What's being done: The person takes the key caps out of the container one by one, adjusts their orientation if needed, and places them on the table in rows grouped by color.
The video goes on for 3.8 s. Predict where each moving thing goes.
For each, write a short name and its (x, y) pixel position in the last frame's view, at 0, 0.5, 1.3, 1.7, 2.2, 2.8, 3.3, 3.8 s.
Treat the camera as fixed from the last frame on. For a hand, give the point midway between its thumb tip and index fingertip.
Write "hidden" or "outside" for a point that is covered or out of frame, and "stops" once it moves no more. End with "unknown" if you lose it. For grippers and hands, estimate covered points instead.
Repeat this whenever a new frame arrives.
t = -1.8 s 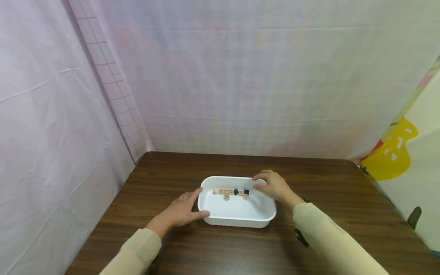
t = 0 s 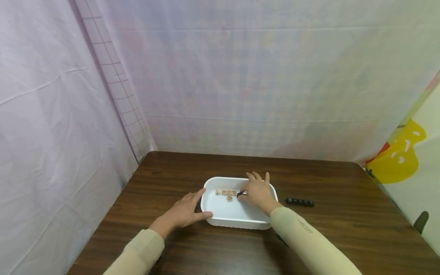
black keycap: (239, 195) (240, 188) (300, 186) (319, 201) (317, 203) (316, 204) hidden hidden
right hand: (245, 195) (246, 187) (305, 185) (323, 199) (321, 202) (320, 202) (312, 194) (287, 181)

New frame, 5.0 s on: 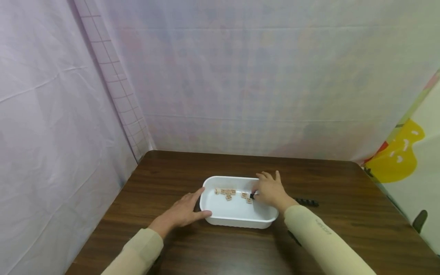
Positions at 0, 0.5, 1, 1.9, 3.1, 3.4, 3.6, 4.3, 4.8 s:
black keycap: (252, 196) (252, 195) (251, 185) (274, 174) (332, 188) (334, 199) (336, 207) (343, 237) (337, 226)
right hand: (260, 193) (257, 194) (256, 184) (278, 172) (330, 185) (331, 189) (332, 194) (332, 208) (340, 227)

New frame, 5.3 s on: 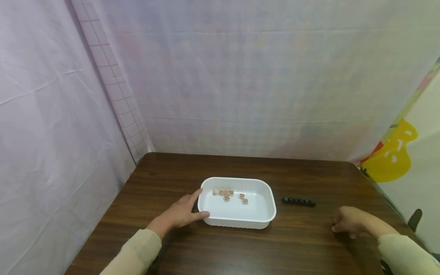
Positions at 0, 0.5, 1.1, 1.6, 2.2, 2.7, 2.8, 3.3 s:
black keycap: (327, 215) (321, 206) (324, 208) (319, 203) stops

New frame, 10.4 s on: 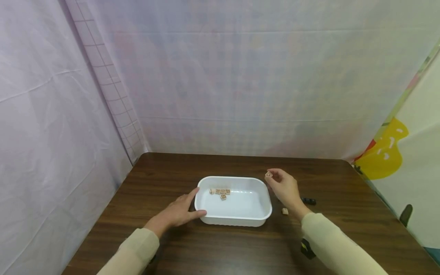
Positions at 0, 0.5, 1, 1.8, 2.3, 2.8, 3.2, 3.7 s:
beige keycap: (268, 175) (284, 188) (294, 207) (298, 212) (291, 211) (290, 212) hidden hidden
right hand: (271, 173) (285, 185) (296, 203) (300, 209) (293, 207) (293, 208) (291, 202) (269, 187)

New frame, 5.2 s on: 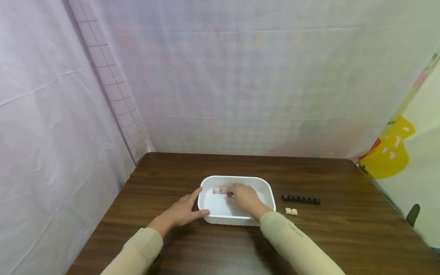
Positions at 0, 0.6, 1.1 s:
beige keycap: (229, 197) (236, 187) (274, 188)
right hand: (233, 195) (241, 186) (273, 186)

